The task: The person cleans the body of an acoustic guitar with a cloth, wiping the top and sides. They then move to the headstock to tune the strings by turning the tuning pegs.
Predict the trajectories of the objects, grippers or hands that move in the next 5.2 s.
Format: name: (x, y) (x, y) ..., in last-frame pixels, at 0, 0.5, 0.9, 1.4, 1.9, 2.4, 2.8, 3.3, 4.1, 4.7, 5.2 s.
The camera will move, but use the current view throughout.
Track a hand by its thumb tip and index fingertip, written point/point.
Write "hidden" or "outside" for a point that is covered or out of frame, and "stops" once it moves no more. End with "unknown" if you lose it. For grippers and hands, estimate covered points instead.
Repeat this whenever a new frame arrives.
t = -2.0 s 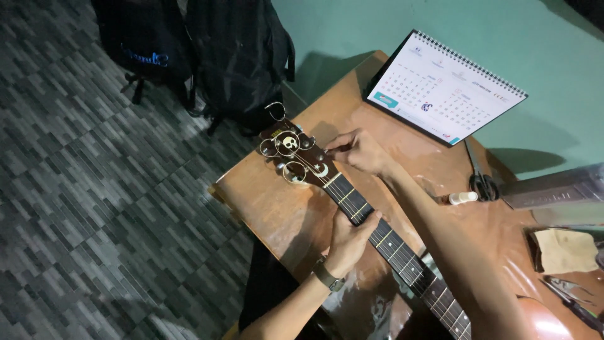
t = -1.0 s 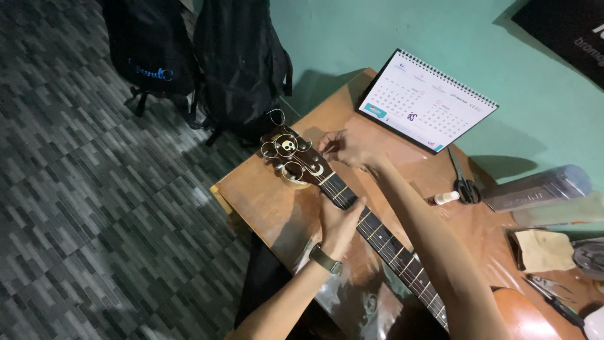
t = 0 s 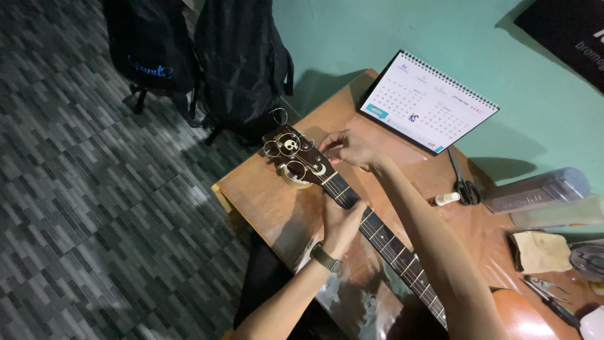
silver guitar tuning peg: (324, 152) (324, 151) (324, 152) (324, 153) (323, 151) (325, 155) (325, 153) (329, 156) (319, 148) (311, 142) (310, 143)
left hand: (365, 202)/(348, 190) (373, 203)/(355, 191) (371, 205)/(355, 191) (361, 204)/(344, 190) (366, 203)/(345, 184) (367, 198)/(347, 185) (374, 198)/(355, 188) (386, 230)/(376, 207) (399, 247)/(392, 229) (398, 239)/(389, 227) (397, 241)/(391, 229)
right hand: (324, 158)/(318, 149) (321, 154)/(320, 152) (325, 161)/(320, 154) (319, 158)/(313, 150) (318, 151)/(319, 153) (320, 159)/(317, 152) (319, 154)/(322, 155) (321, 148)/(322, 152) (301, 143)/(301, 145) (320, 150)/(316, 154) (314, 147)/(318, 149)

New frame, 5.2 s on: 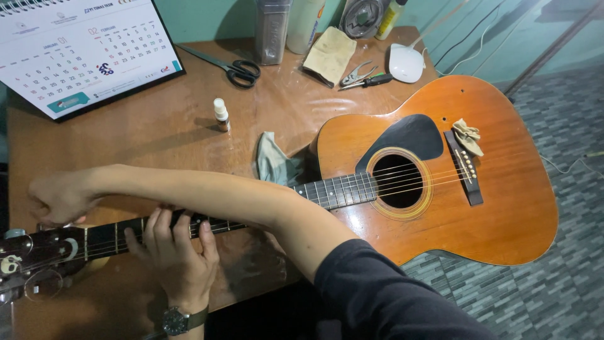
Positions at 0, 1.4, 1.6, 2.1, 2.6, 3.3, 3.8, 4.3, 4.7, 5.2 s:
silver guitar tuning peg: (42, 228) (97, 202) (95, 202) (96, 199) (99, 197) (95, 199) (100, 196) (93, 197) stops
left hand: (204, 223)/(189, 219) (194, 228)/(176, 217) (196, 228)/(182, 217) (194, 229)/(181, 216) (198, 228)/(182, 216) (196, 229)/(178, 216) (198, 229)/(183, 217) (200, 228)/(188, 220) (201, 227)/(187, 217) (200, 227)/(183, 215)
right hand: (58, 220)/(60, 221) (71, 228)/(56, 222) (41, 231)/(76, 221) (69, 225)/(70, 222) (84, 217)/(64, 222) (67, 225)/(66, 224) (82, 212)/(72, 214) (74, 217)/(62, 221) (68, 220)/(66, 219) (70, 223)/(64, 220)

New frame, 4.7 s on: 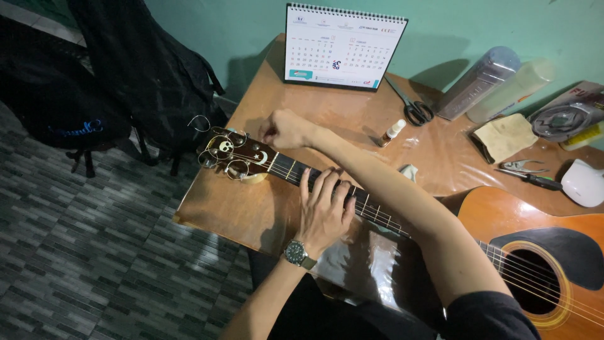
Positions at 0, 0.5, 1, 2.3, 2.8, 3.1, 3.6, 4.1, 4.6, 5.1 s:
silver guitar tuning peg: (262, 139) (263, 139) (263, 140) hidden hidden (296, 144) stops
right hand: (262, 142)/(260, 141) (261, 145)/(258, 141) (264, 145)/(264, 142) outside outside unknown

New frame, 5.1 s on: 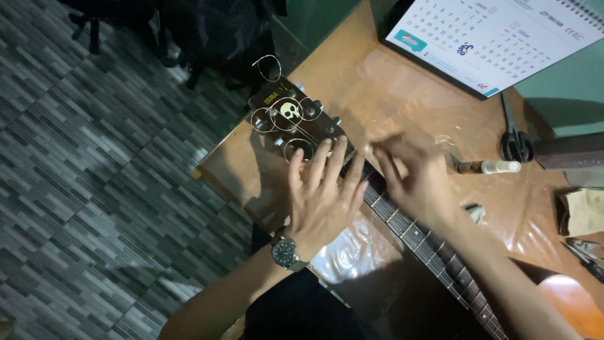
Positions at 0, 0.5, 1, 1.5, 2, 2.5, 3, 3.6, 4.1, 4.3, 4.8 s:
left hand: (365, 178)/(362, 150) (382, 195)/(362, 152) (383, 196)/(361, 151) (383, 200)/(363, 153) (382, 201)/(363, 156) (381, 201)/(362, 156) (384, 202)/(364, 156) (382, 199)/(362, 154) (305, 163)/(304, 139) (296, 164)/(294, 147) (307, 143)/(315, 129)
right hand: (371, 155)/(368, 150) (330, 116)/(328, 109) (331, 127)/(324, 111) (334, 126)/(329, 116) (338, 125)/(329, 118) (331, 107)/(331, 118) (333, 127)/(325, 117) (334, 123)/(327, 117) (333, 138)/(322, 120) (337, 136)/(334, 135) (347, 123)/(345, 120)

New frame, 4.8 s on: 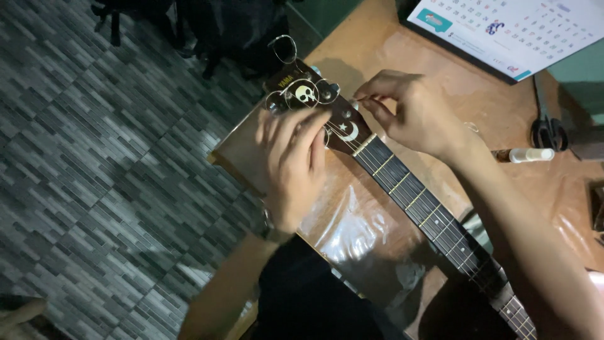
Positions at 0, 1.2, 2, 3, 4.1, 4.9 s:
left hand: (321, 125)/(329, 110) (334, 100)/(343, 94) (341, 109)/(345, 107) (331, 99)/(342, 105) (344, 103)/(341, 106) (345, 108)/(343, 107)
right hand: (363, 105)/(360, 101) (366, 123)/(368, 125) (363, 130)/(359, 127) (355, 108)/(348, 99) (353, 106)/(345, 98) (354, 106)/(350, 99)

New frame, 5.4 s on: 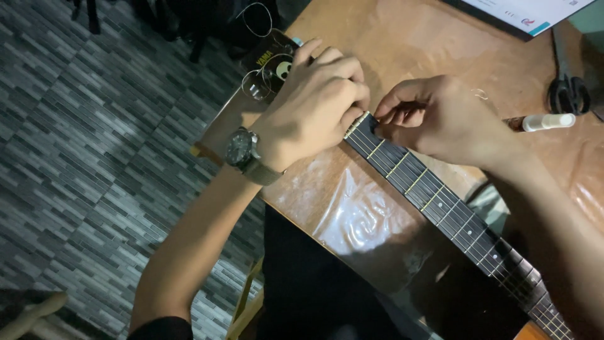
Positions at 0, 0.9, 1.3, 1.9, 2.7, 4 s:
left hand: (359, 111)/(355, 116) (347, 92)/(345, 96) (342, 86)/(337, 88) (328, 77)/(331, 86) (321, 81)/(333, 86) (316, 72)/(328, 80)
right hand: (379, 137)/(375, 124) (368, 84)/(360, 86) (342, 85)/(332, 79) (339, 78)/(339, 74) (354, 88)/(343, 86) (352, 82)/(338, 77)

